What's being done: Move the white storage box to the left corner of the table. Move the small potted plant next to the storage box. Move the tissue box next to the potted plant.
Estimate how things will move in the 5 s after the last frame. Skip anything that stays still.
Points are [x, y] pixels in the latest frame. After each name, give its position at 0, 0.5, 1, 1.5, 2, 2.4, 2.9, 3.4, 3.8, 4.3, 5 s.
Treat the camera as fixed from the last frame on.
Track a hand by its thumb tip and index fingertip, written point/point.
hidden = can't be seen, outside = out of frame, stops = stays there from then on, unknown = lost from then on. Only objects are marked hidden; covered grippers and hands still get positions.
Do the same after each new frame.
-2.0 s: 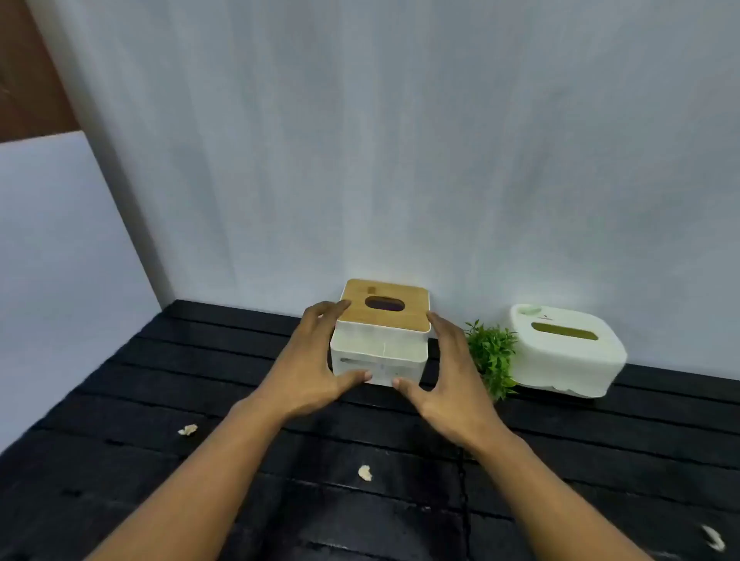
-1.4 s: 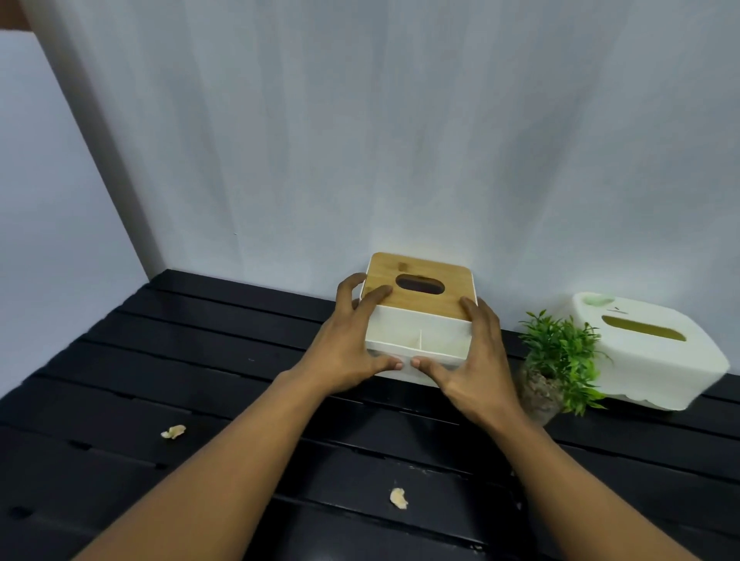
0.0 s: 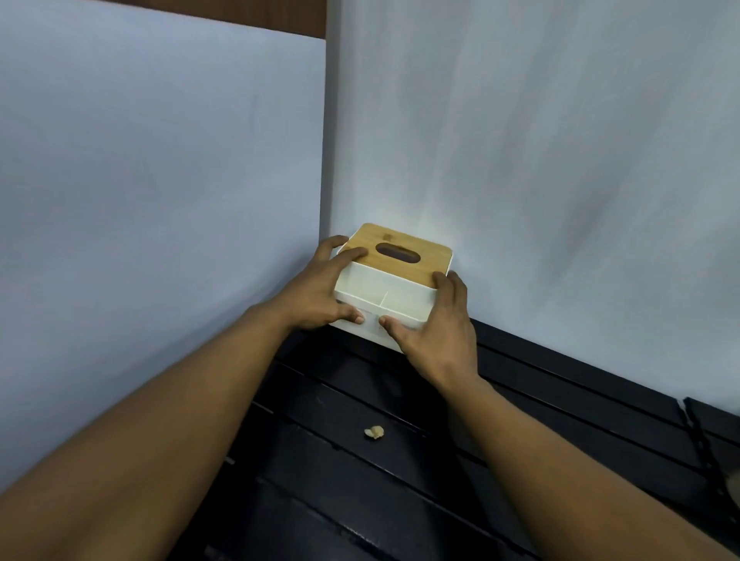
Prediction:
small potted plant: outside outside outside outside [632, 377] [493, 334] [471, 335] [460, 341] stops
white rounded tissue box: outside outside outside outside outside outside outside outside outside outside [596, 358]
left hand: [365, 317]/[365, 249] [556, 372]/[551, 266] outside/[704, 438] [698, 533]/[658, 443] [564, 470]/[530, 393] [471, 446]/[446, 368] [468, 441]/[441, 373] outside outside outside [576, 395]/[558, 313]
right hand: [384, 314]/[436, 270] [575, 369]/[635, 326] outside outside [620, 420]/[664, 393] [479, 377]/[516, 351] [459, 383]/[498, 338] outside outside outside [618, 412]/[693, 362]

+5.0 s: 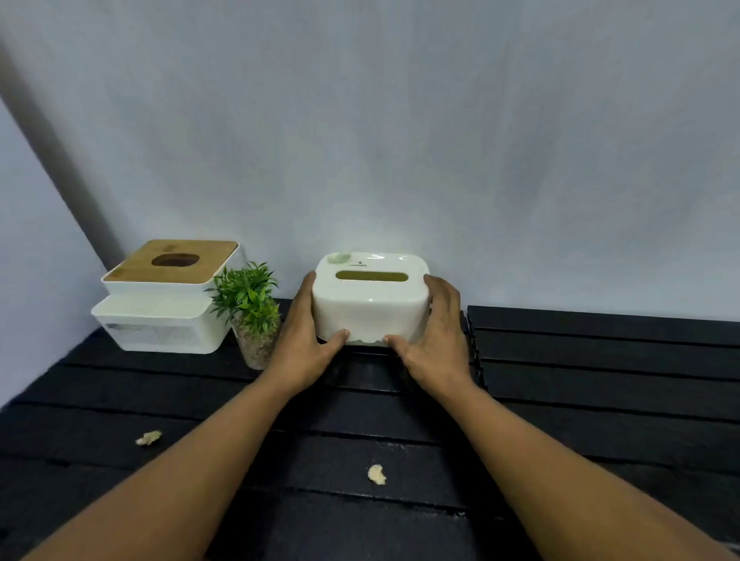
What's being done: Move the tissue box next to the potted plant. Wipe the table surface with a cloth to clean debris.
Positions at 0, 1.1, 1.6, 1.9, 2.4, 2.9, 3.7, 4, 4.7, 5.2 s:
left hand: [350, 334]/[317, 269] outside outside outside outside outside outside outside outside outside
right hand: [384, 337]/[426, 275] outside outside outside outside outside outside outside outside outside

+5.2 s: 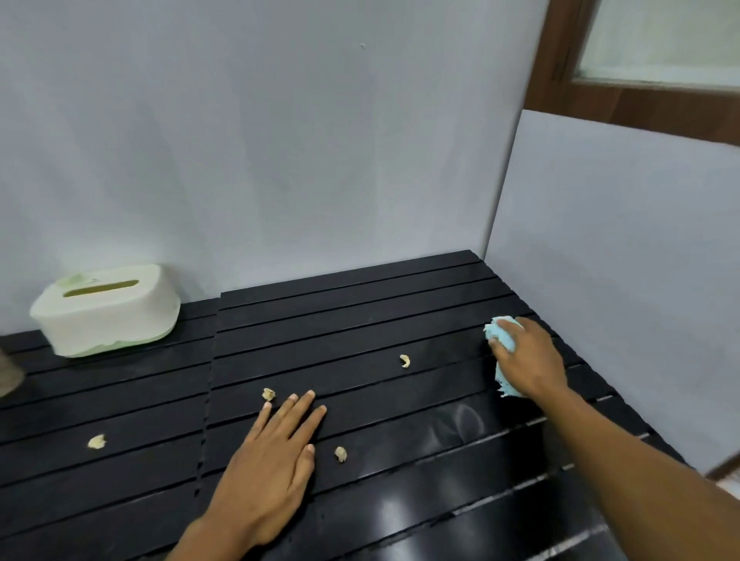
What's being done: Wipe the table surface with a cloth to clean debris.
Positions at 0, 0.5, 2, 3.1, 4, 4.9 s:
light blue cloth: [503, 341] [359, 370] [446, 351] [240, 365] [247, 421] [219, 474]
curved beige debris scrap: [405, 361] [347, 385] [191, 483] stops
left hand: [307, 442]/[323, 398] [307, 435]/[318, 398] [222, 464]/[228, 409] [186, 457]/[193, 406] [191, 457]/[192, 411] [185, 559]/[190, 477]
right hand: [492, 341]/[497, 325] [358, 381]/[352, 352] [447, 356]/[447, 339] [245, 374]/[231, 354] [243, 418]/[223, 403] [216, 482]/[206, 443]

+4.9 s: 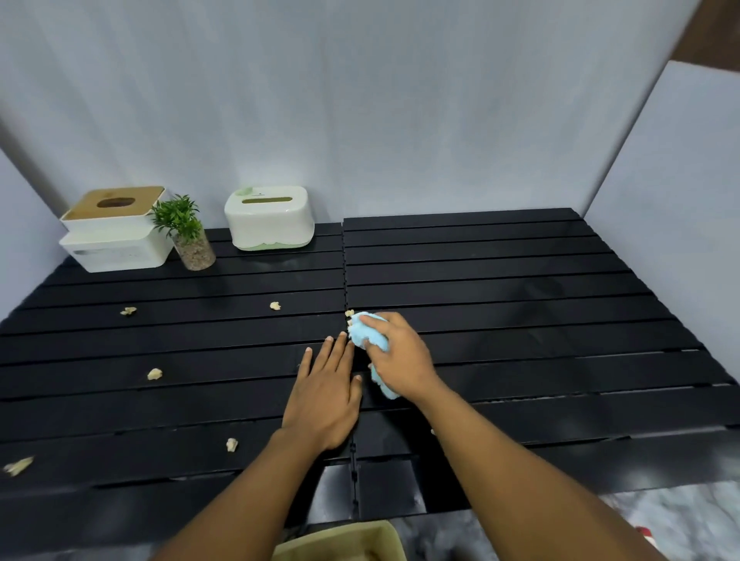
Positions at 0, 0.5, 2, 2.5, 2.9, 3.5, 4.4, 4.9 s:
light blue cloth: [369, 335] [420, 310] [414, 396] [405, 423] [446, 361] [373, 400] [397, 283] [302, 251]
left hand: [360, 373]/[351, 332] [350, 375]/[343, 334] [346, 434]/[345, 382] [342, 436]/[344, 384] [342, 435]/[344, 386] [337, 437]/[343, 387] [328, 323]/[324, 294] [277, 294]/[283, 266]
right hand: [368, 339]/[360, 314] [420, 321]/[415, 297] [417, 394]/[414, 361] [403, 441]/[406, 398] [449, 375]/[448, 341] [375, 418]/[369, 376] [396, 288]/[392, 274] [304, 255]/[291, 241]

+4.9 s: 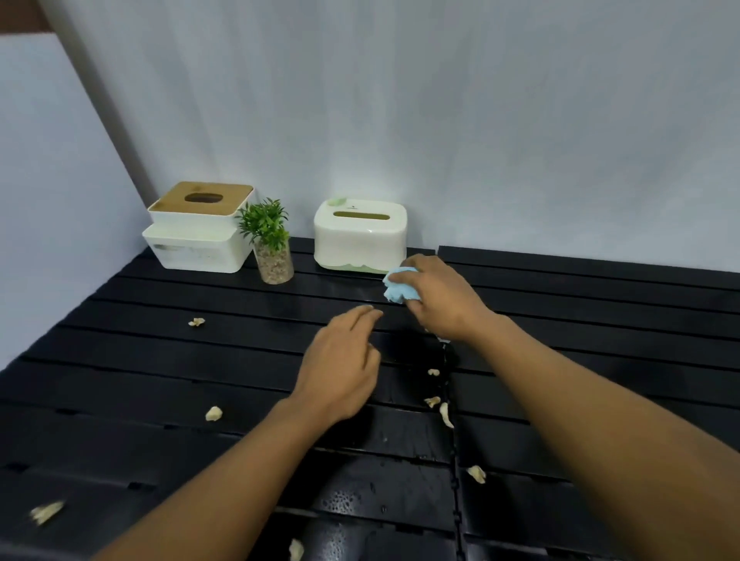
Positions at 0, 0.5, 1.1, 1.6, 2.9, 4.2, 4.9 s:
light blue cloth: [401, 286] [294, 338] [303, 306] [146, 311] [212, 320] [342, 294] [400, 290]
left hand: [370, 340]/[380, 304] [252, 335]/[258, 290] [317, 328]/[316, 299] [145, 318]/[158, 294] [201, 334]/[215, 316] [341, 295]/[345, 283] [398, 284]/[407, 277]
right hand: [404, 292]/[389, 271] [288, 299]/[288, 295] [347, 307]/[328, 289] [264, 331]/[272, 302] [277, 326]/[281, 302] [438, 323]/[427, 299] [471, 320]/[469, 296]

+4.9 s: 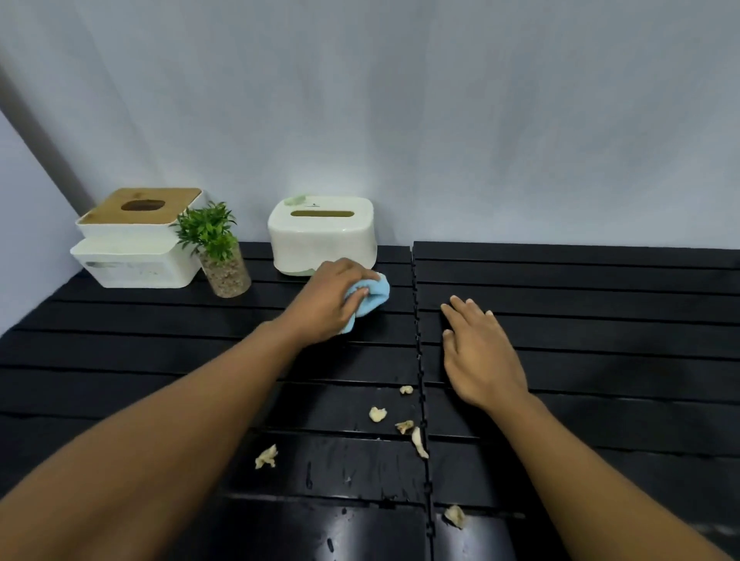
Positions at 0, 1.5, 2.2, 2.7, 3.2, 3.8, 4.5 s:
light blue cloth: [368, 296] [304, 339] [44, 395] [219, 443] [144, 389] [25, 446] [99, 536]
beige debris scrap: [153, 459] [153, 459] [153, 459] [206, 491] [219, 505] stops
left hand: [364, 289]/[376, 281] [299, 326]/[314, 317] [29, 401]/[51, 380] [209, 449]/[229, 424] [132, 396]/[150, 377] [3, 450]/[40, 418] [71, 557]/[85, 514]
right hand: [449, 326]/[446, 297] [418, 338]/[411, 313] [250, 350]/[243, 331] [261, 353]/[245, 333] [260, 354]/[246, 334] [245, 393]/[234, 365] outside

